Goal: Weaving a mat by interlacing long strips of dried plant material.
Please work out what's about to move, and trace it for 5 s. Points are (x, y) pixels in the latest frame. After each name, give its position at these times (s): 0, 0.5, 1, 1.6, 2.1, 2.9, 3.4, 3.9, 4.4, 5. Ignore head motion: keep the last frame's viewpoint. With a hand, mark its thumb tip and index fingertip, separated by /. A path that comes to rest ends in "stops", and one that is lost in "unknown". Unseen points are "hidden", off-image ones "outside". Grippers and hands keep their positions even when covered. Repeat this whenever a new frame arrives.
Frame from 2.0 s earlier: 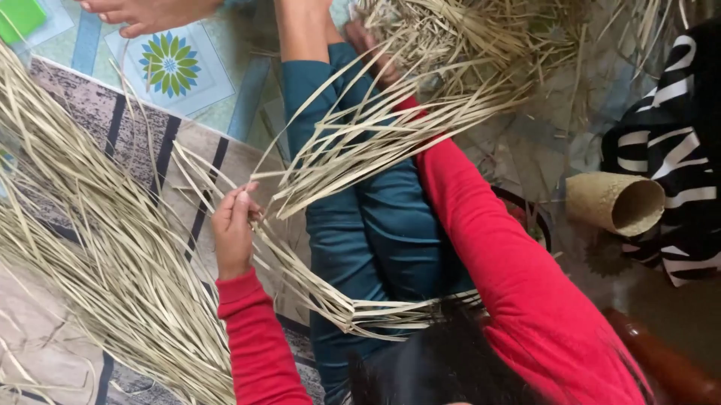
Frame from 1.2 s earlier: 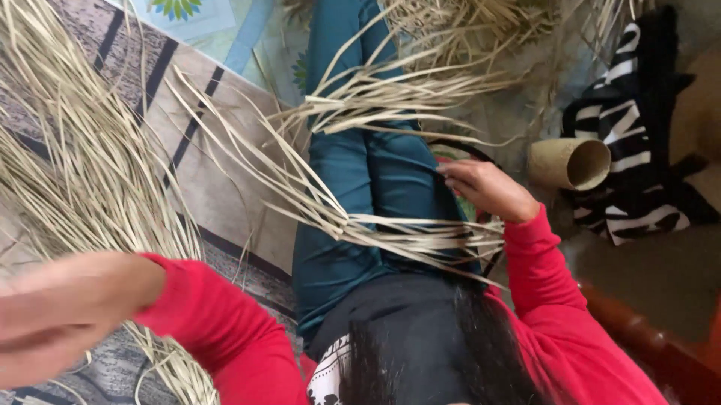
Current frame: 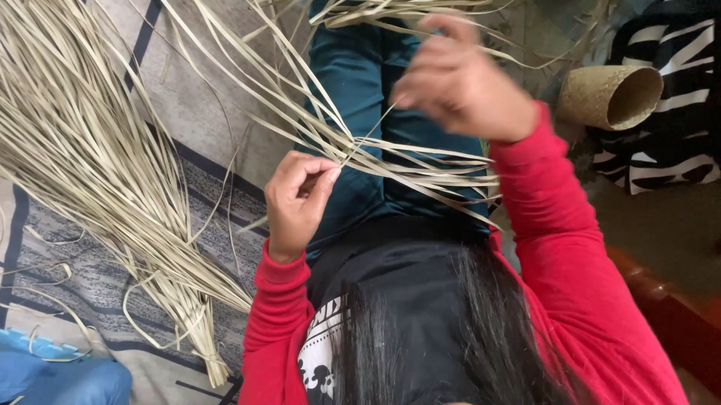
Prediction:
partly woven bunch of dried strips: (347, 154) (349, 140) (345, 142) (351, 140) (358, 141) (355, 119) (355, 114) (357, 113) (367, 111) (374, 112)
left hand: (335, 170)/(335, 171) (344, 158)/(341, 155) (345, 155)/(329, 149) (352, 155)/(342, 142) (351, 142)/(349, 143) (350, 127)/(353, 114) (355, 123)/(353, 117) (345, 118)/(348, 108) (347, 112)/(347, 116) (363, 122)/(364, 127)
right hand: (404, 111)/(405, 111) (369, 140)/(355, 108) (359, 136)/(363, 135) (365, 138)/(365, 135) (367, 140)/(369, 139) (365, 112)/(370, 112) (356, 98)/(357, 94) (366, 134)/(363, 130) (374, 151)/(380, 151) (373, 116)/(391, 128)

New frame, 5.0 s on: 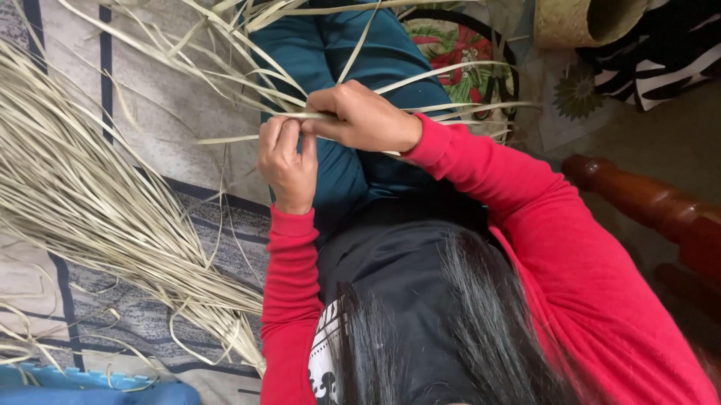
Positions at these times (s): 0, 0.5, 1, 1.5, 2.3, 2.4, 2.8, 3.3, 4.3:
partly woven bunch of dried strips: (306, 115) (304, 118) (305, 118) (293, 118) (297, 120) (297, 122) (295, 122) (299, 121) (288, 131)
left hand: (310, 122)/(311, 127) (302, 119)/(299, 119) (308, 119)/(302, 117) (293, 121)/(291, 108) (288, 114)/(287, 121) (287, 114)/(289, 121) (288, 113)/(285, 122) (293, 116)/(290, 125) (283, 141)/(283, 129)
right hand: (305, 120)/(329, 127) (282, 83)/(284, 83) (285, 99)/(292, 98) (315, 133)/(315, 129) (327, 157)/(318, 149) (370, 140)/(357, 140) (453, 230)/(445, 228) (326, 124)/(332, 123) (295, 130)/(295, 118)

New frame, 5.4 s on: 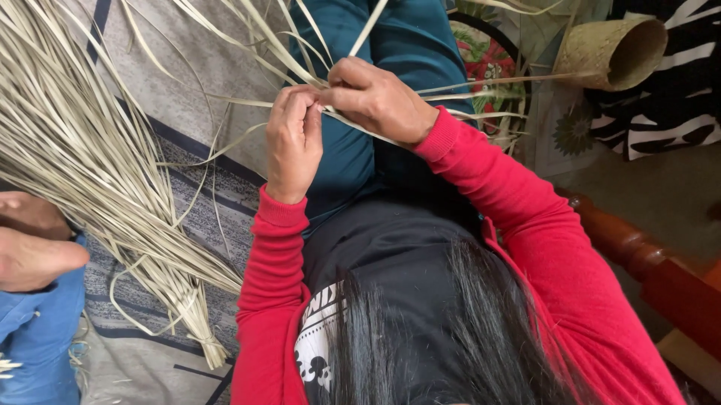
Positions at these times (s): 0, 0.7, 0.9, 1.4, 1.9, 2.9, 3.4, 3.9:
left hand: (319, 107)/(320, 103) (326, 115)/(320, 116) (326, 114)/(313, 105) (310, 111)/(306, 100) (320, 111)/(314, 107) (314, 115)/(320, 99) (332, 114)/(328, 107) (331, 105)/(327, 108)
right hand: (334, 102)/(320, 98) (329, 101)/(320, 95) (329, 99)/(320, 91) (326, 96)/(321, 94) (326, 94)/(316, 94) (329, 111)/(318, 102) (330, 95)/(336, 90) outside

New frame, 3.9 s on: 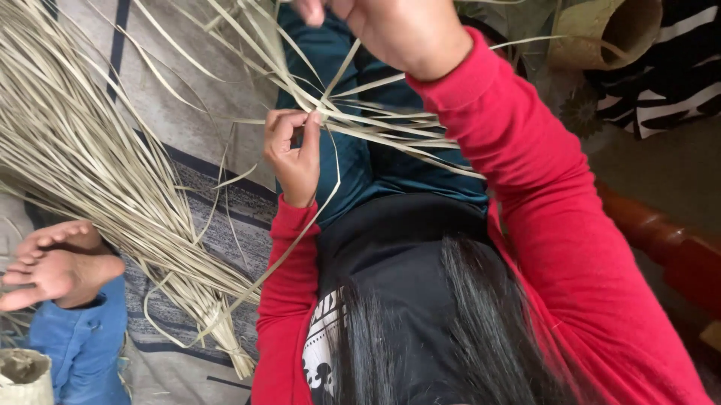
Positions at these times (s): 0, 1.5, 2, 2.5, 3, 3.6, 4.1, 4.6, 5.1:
partly woven bunch of dried strips: (321, 110) (316, 114) (325, 113) (329, 115) (332, 117) (332, 131) (327, 111) (324, 102) (339, 109)
left hand: (318, 115)/(314, 119) (303, 123)/(290, 130) (320, 119)/(310, 111) (322, 122)/(314, 110) (318, 119)/(323, 110) (338, 127)/(314, 128) (318, 113)/(305, 124) (152, 92)/(158, 84) (326, 47)/(336, 38)
right hand: outside/(285, 9) (444, 91)/(428, 62) (454, 112)/(430, 75) (456, 125)/(424, 88) (402, 153)/(384, 116) (393, 140)/(371, 118) (523, 110)/(526, 109) (502, 159)/(506, 149) (383, 19)/outside

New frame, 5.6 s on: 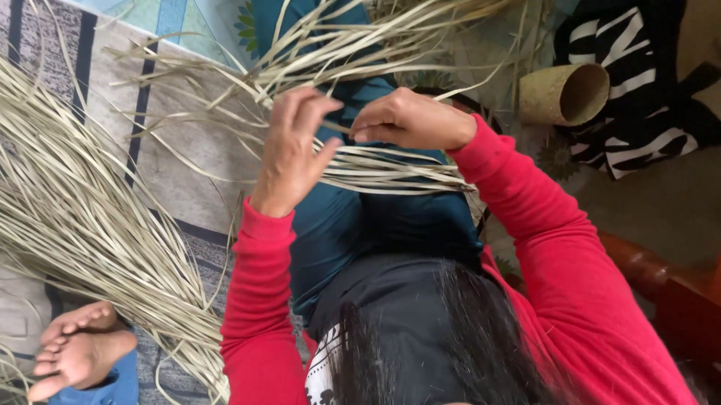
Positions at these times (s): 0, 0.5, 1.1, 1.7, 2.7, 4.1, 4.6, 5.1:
partly woven bunch of dried strips: (327, 166) (327, 166) (317, 150) (311, 175) (297, 193) (311, 179) (303, 185) (309, 185)
single long dried strip: (344, 130) (369, 141) (330, 125) (394, 128) (375, 139) (400, 120) (374, 135) (375, 135)
left hand: (331, 134)/(325, 108) (328, 227)/(309, 238) (309, 166)/(311, 160) (314, 182)/(302, 186) (296, 193)/(297, 199) (315, 183)/(311, 184) stops
right hand: (358, 134)/(365, 136) (404, 117)/(399, 117) (344, 108)/(345, 112) (327, 170)/(328, 167) (301, 183)/(304, 186) (340, 167)/(329, 147) (317, 180)/(316, 179) (321, 183)/(317, 171)

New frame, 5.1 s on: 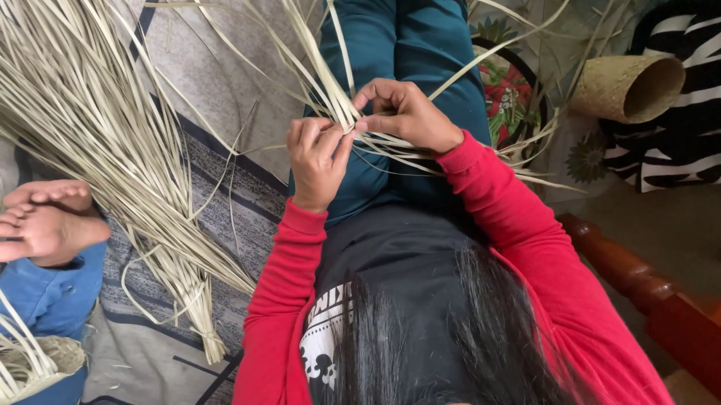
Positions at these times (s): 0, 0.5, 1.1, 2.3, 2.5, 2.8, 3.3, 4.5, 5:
single long dried strip: (442, 88) (340, 124) (329, 120) (375, 96) (369, 106) (394, 69) (401, 71) (423, 64) (416, 45)
left hand: (358, 127)/(346, 130) (317, 135)/(323, 130) (4, 154)/(24, 155) (344, 127)/(341, 126) (347, 128)/(342, 129) (352, 132)/(348, 129) (352, 131)/(346, 133) (352, 123)/(350, 129) (358, 128)/(354, 134)
right hand: (360, 127)/(359, 112) (353, 123)/(353, 119) (351, 120)/(353, 120) (410, 61)/(412, 68) (381, 99)/(377, 82) (377, 109)/(369, 104) (378, 118)/(368, 106) (368, 148)/(359, 136) (363, 115)/(358, 109)

